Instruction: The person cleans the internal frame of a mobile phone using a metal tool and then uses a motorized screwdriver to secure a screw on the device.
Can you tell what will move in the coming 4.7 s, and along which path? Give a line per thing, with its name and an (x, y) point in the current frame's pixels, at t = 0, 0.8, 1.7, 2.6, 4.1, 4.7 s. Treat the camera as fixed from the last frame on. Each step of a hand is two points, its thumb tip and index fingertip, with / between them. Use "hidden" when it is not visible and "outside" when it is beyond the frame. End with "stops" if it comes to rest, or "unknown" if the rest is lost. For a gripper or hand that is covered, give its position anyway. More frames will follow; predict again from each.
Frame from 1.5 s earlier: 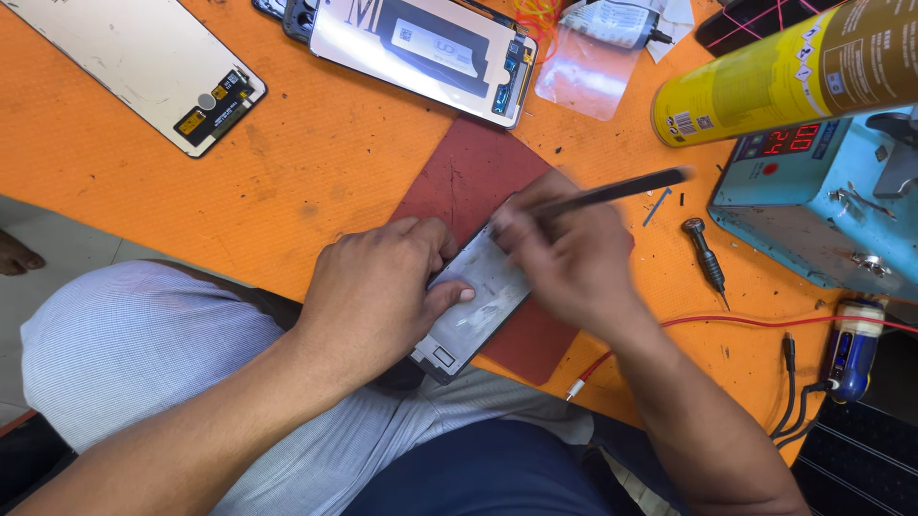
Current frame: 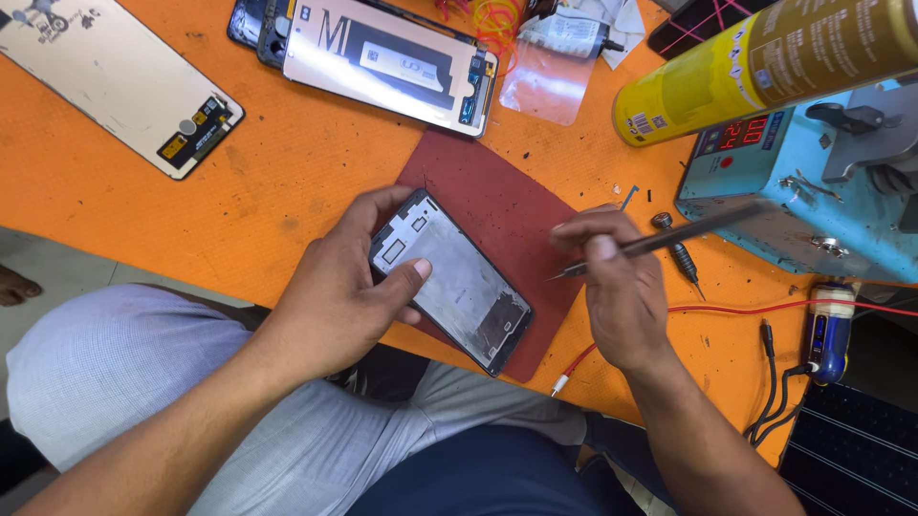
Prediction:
metal tweezers: (658, 241) (602, 374) (597, 385) (587, 381) (587, 371) (575, 355)
left hand: (424, 263)/(410, 199) (422, 260)/(398, 182) (429, 256)/(404, 173) (424, 261)/(399, 181) stops
right hand: (602, 241)/(568, 240) (551, 336)/(566, 329) (548, 344)/(564, 340) (543, 337)/(554, 339) (534, 327)/(555, 333) (523, 312)/(539, 312)

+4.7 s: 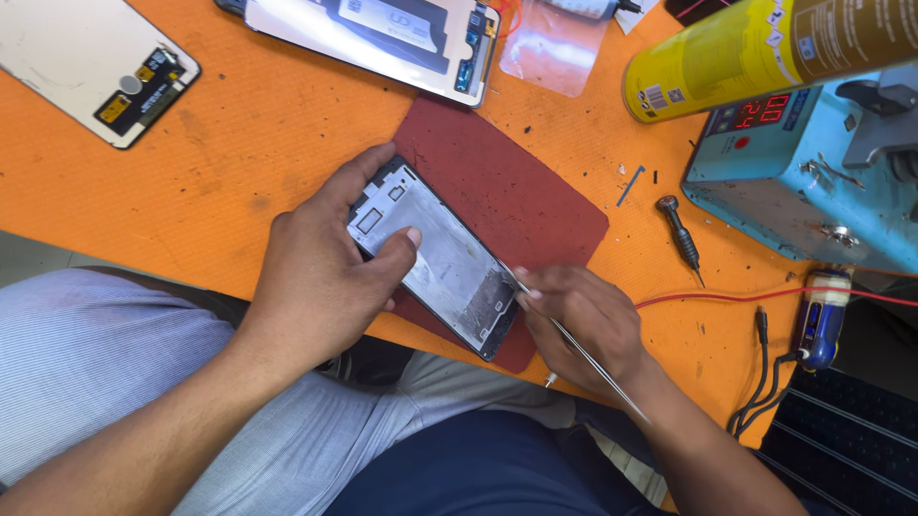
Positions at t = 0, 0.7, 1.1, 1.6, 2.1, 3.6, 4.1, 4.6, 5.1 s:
metal tweezers: (575, 344) (567, 335) (540, 305) (537, 299) (545, 307) (517, 262) (503, 240) (518, 184) (521, 158)
left hand: (414, 236)/(389, 150) (412, 238)/(389, 152) (412, 238)/(387, 155) (410, 240)/(385, 156) (410, 240)/(385, 156) (413, 229)/(375, 144) (407, 245)/(374, 181) (412, 240)/(374, 173) (411, 239)/(377, 170)
right hand: (521, 298)/(539, 299) (507, 286)/(523, 282) (493, 269)/(498, 261) (482, 260)/(491, 254) (485, 264)/(498, 260) (455, 226)/(473, 221) (440, 209)/(454, 205) (431, 181)/(446, 170) (427, 175)/(436, 159)

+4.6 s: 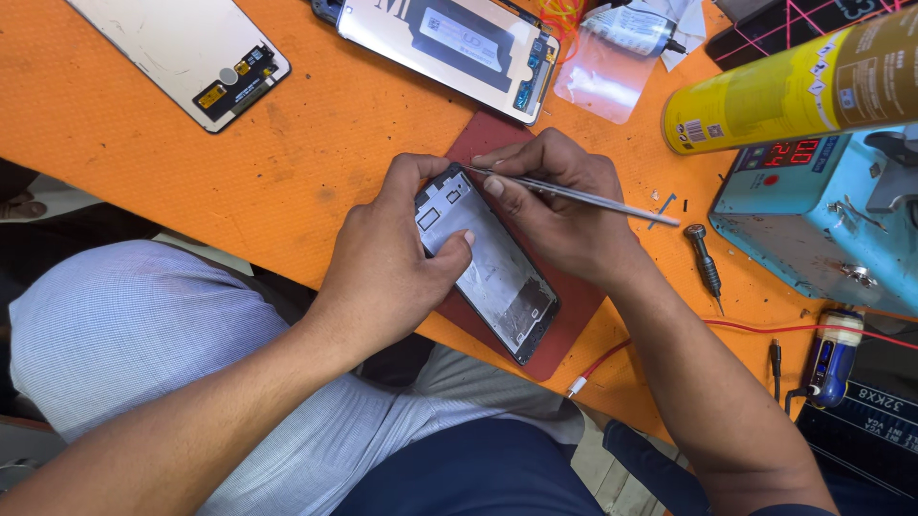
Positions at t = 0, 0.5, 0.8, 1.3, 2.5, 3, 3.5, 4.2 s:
metal tweezers: (572, 193) (579, 169) (590, 182) (607, 208) (656, 303) (663, 325) (635, 373) (625, 371)
left hand: (468, 236)/(438, 171) (469, 235)/(443, 168) (467, 236)/(440, 170) (464, 243)/(441, 169) (469, 239)/(462, 169) (468, 242)/(460, 172) (472, 240)/(463, 165) (462, 244)/(445, 168)
right hand: (490, 183)/(503, 175) (487, 178)/(496, 164) (496, 192)/(509, 178) (515, 218)/(526, 203) (567, 298)/(576, 290) (582, 322)/(590, 314) (577, 334)/(590, 326) (567, 330)/(575, 324)

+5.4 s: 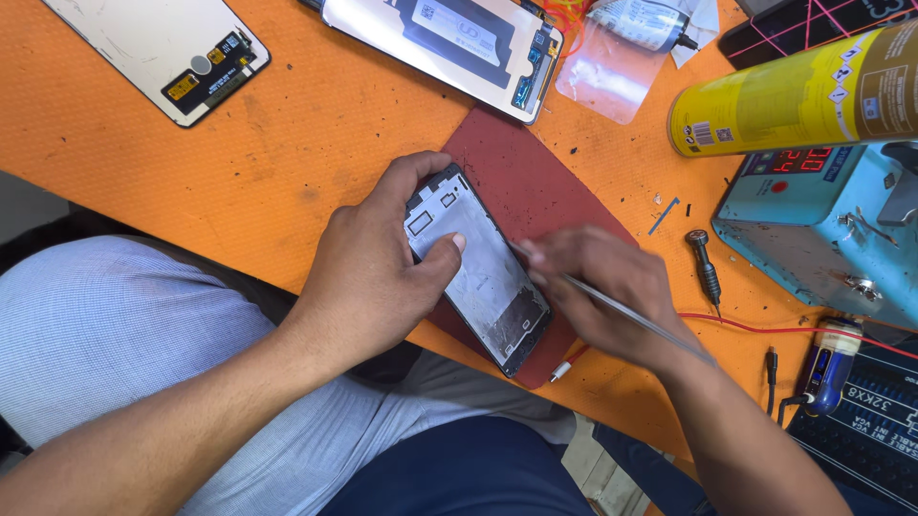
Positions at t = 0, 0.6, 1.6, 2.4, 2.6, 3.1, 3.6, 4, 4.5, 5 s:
metal tweezers: (612, 304) (580, 307) (609, 375) (553, 286) (587, 343) (582, 316) (552, 274) (547, 267) (560, 282) (560, 284)
left hand: (456, 241)/(440, 162) (453, 240)/(439, 164) (459, 242)/(442, 163) (445, 248)/(426, 178) (458, 242)/(440, 159) (450, 244)/(435, 168) (452, 237)/(433, 155) (447, 246)/(430, 169) (453, 250)/(434, 171) (456, 237)/(436, 150)
right hand: (540, 274)/(537, 263) (515, 264)/(517, 252) (588, 374)/(569, 309) (540, 299)/(514, 238) (558, 339)/(531, 280) (549, 311)/(521, 260) (543, 280)/(516, 237) (523, 265)/(495, 223) (534, 278)/(504, 234) (542, 284)/(505, 240)

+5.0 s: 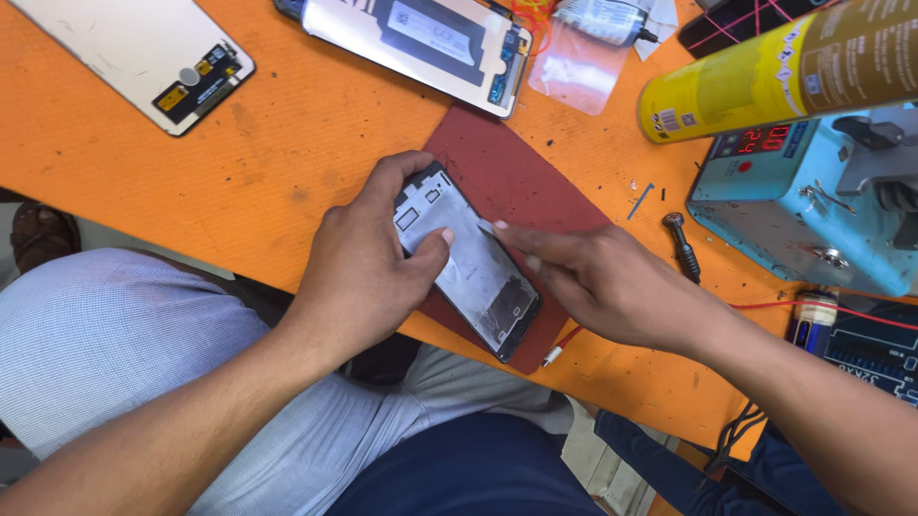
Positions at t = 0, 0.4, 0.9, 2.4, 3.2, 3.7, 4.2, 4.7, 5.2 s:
phone frame with silver inner plate: (465, 261) (468, 260) (474, 259) (489, 257) (501, 267) (504, 270) (511, 266) (492, 259) (497, 257)
metal tweezers: (554, 271) (560, 277) (592, 304) hidden (571, 248) stops
left hand: (452, 227)/(430, 145) (450, 236)/(428, 157) (455, 232)/(435, 155) (483, 254)/(474, 158) (496, 288)/(495, 181) (495, 289)/(497, 180) (492, 280)/(485, 181) (473, 261)/(454, 176) (484, 248)/(464, 150)
right hand: (536, 271)/(499, 232) (528, 267)/(498, 230) (566, 300)/(534, 259) (526, 205)/(524, 193) (543, 249)/(550, 239) (540, 230)/(546, 224) (556, 296)/(565, 284) (631, 325)/(618, 328) (556, 320)/(564, 289)

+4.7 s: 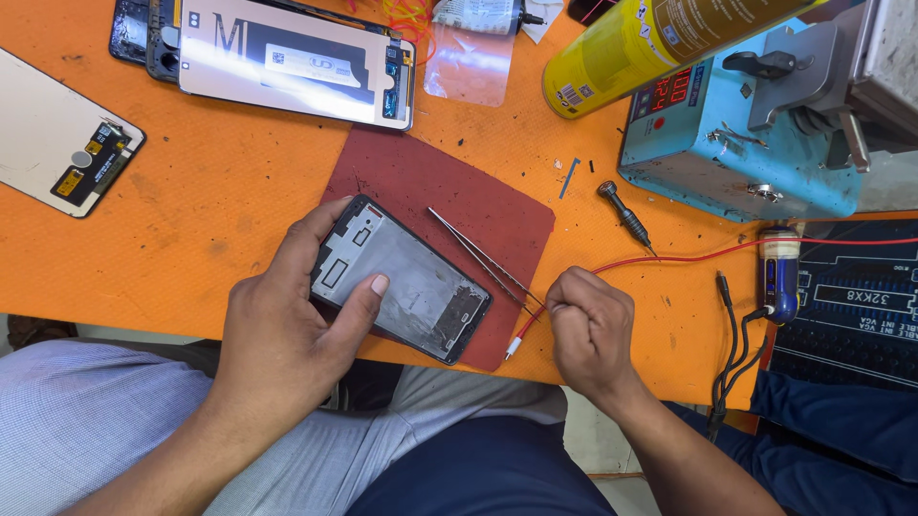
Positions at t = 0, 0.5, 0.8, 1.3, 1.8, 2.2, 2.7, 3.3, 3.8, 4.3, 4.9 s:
phone frame with silver inner plate: (400, 280) (396, 278) (380, 280) (325, 279) (380, 259) (369, 256) (369, 256) (369, 256) (369, 256) (369, 256) (392, 294)
metal tweezers: (485, 259) (485, 259) (485, 259) (485, 259) (485, 259) (485, 259) (485, 259) (485, 259) (485, 259) (477, 260) (584, 297)
left hand: (377, 287)/(341, 211) (377, 274)/(334, 186) (352, 264)/(322, 183) (312, 240)/(386, 207) (369, 244)/(356, 200) (464, 370)/(447, 336) (473, 440)/(446, 435) (465, 428)/(442, 427) (455, 416)/(436, 417) (377, 286)/(330, 231) (397, 301)/(365, 276)
right hand: (570, 308)/(559, 314) (490, 321)/(497, 287) (493, 316)/(484, 336) (504, 298)/(491, 288) (496, 325)/(487, 314) (474, 339)/(478, 320) (453, 434)/(467, 418) (449, 423)/(469, 417) (453, 416)/(466, 384) (489, 281)/(504, 274) (513, 289)/(520, 275)

